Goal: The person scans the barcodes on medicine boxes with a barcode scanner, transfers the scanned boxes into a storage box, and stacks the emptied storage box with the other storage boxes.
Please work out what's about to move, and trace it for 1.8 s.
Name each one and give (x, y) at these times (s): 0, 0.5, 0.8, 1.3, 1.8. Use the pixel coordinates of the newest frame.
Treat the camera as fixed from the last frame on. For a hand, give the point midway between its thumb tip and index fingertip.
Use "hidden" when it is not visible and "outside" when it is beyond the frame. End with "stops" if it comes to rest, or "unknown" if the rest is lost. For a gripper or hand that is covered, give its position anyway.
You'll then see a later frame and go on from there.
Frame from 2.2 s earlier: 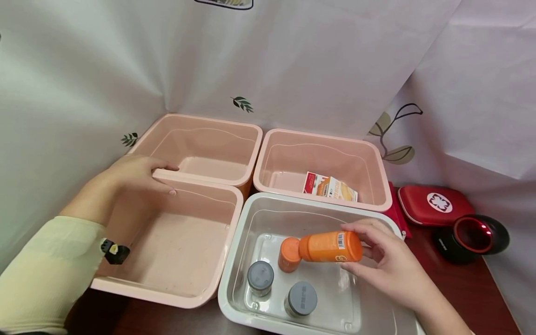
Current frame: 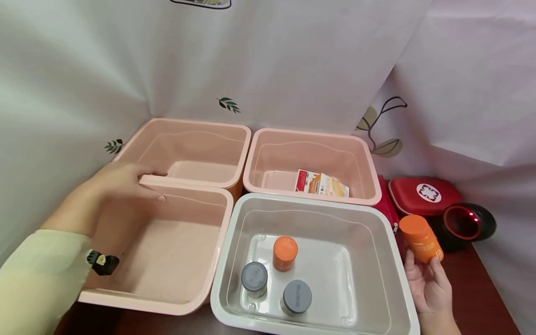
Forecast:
orange bottle: hidden (429, 239) (422, 239) (431, 227) hidden

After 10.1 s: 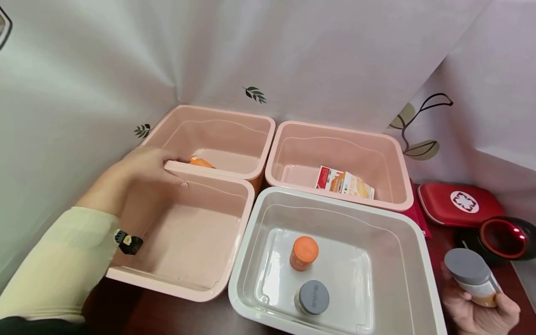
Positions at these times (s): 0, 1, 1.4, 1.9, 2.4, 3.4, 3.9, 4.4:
gray-capped bottle with white and orange label: (473, 277) (466, 260) (464, 245) (468, 237) (473, 237) (475, 234) (504, 211) hidden
right hand: (487, 276) (481, 256) (479, 241) (485, 235) (498, 239) (497, 234) (519, 205) unknown

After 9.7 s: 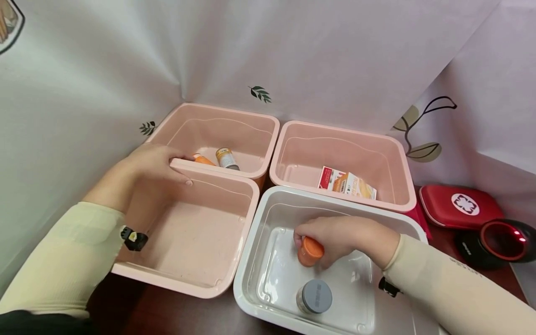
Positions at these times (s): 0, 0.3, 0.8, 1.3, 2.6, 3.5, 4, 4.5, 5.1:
orange bottle: hidden (309, 248) (316, 255) (301, 241) (489, 245) (465, 251) (456, 250) (469, 214) (408, 176)

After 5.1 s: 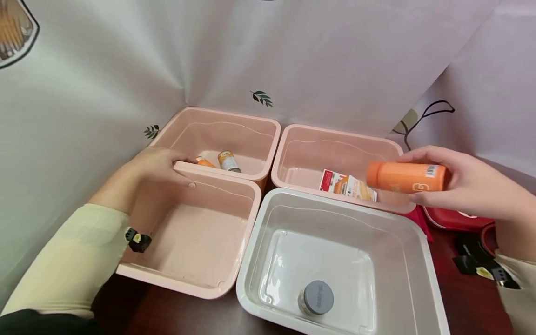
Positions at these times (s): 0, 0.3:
orange bottle: (407, 178) (373, 178)
right hand: (408, 182) (374, 180)

